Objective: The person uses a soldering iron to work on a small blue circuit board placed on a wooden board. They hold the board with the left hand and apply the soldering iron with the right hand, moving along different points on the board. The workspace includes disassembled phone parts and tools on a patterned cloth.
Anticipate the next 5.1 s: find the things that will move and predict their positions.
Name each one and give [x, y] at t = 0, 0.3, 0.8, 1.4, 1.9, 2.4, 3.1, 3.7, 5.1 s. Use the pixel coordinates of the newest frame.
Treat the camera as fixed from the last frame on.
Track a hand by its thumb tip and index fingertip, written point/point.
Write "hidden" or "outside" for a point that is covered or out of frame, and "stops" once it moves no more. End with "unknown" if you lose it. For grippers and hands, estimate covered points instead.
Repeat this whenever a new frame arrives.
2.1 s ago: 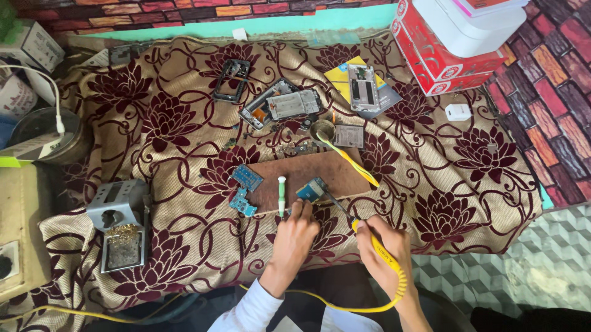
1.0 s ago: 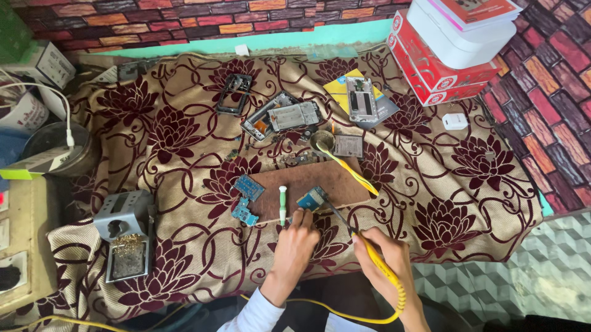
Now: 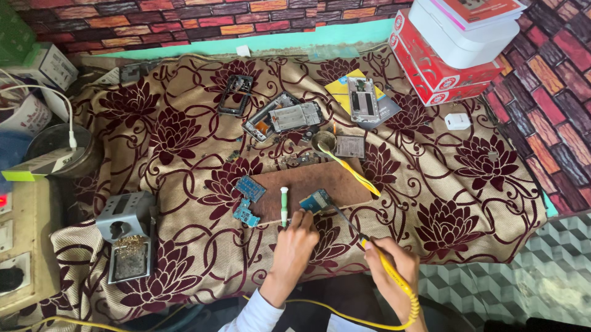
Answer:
left hand: [304, 236]/[307, 235] [304, 236]/[306, 236] [306, 237]/[307, 237] [305, 236]/[306, 237] [304, 237]/[306, 238] [307, 237]/[307, 239] [304, 236]/[306, 240] [302, 237]/[305, 237] [305, 231]/[310, 220]
right hand: [368, 248]/[370, 246] [360, 251]/[364, 249] [357, 250]/[362, 248] [368, 240]/[372, 250] [371, 235]/[372, 241] [360, 246]/[364, 242] [369, 239]/[369, 243] [359, 250]/[364, 247] [362, 260]/[367, 255]

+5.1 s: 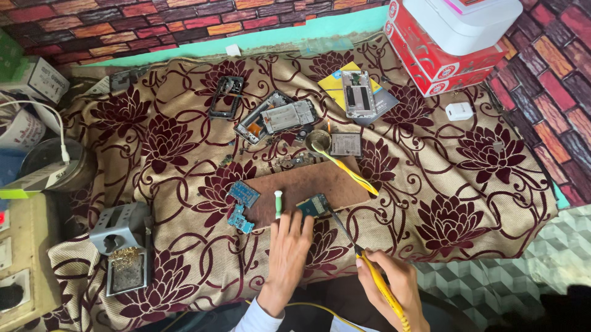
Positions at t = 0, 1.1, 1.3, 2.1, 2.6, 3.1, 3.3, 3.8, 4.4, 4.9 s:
left hand: [302, 234]/[306, 223] [302, 234]/[308, 217] [304, 232]/[308, 211] [309, 224]/[312, 214] stops
right hand: [360, 263]/[365, 258] [358, 258]/[362, 257] [363, 250]/[368, 254] [362, 249]/[371, 254] [358, 252]/[364, 251] [362, 249]/[367, 249] [362, 249]/[366, 250] [364, 246]/[371, 253] [358, 251]/[364, 252] [357, 253]/[361, 253]

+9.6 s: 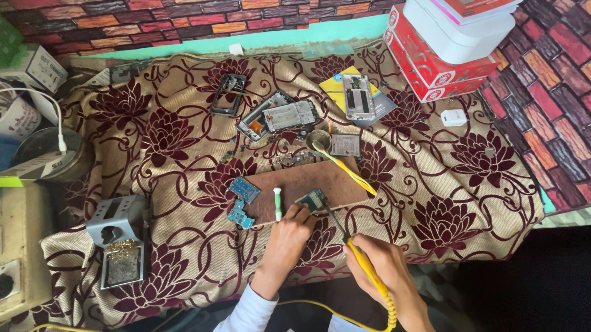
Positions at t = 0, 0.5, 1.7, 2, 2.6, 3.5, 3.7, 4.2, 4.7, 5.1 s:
right hand: [346, 249]/[354, 250] [357, 241]/[365, 249] [360, 240]/[370, 251] [349, 247]/[356, 249] [369, 248]/[373, 241] [356, 257]/[365, 248] [350, 261]/[357, 251] [358, 253]/[362, 260] [357, 238]/[370, 245] [361, 246]/[369, 242]

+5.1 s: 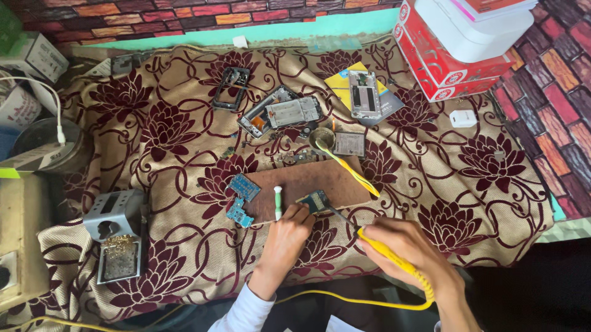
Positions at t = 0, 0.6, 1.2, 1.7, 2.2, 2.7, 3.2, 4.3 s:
right hand: [362, 247]/[370, 243] [364, 235]/[377, 235] [377, 214]/[387, 219] [371, 216]/[385, 221] [373, 215]/[384, 221] [370, 216]/[382, 222] stops

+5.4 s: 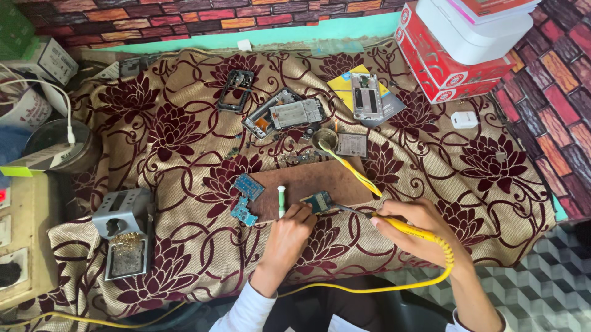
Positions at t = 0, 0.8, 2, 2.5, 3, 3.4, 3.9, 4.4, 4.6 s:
right hand: [375, 222]/[384, 224] [374, 220]/[383, 222] [372, 222]/[383, 224] [375, 218]/[387, 221] [374, 220]/[384, 223] [370, 230]/[384, 233] [366, 222]/[382, 229] [365, 234]/[378, 233] [366, 227]/[379, 229]

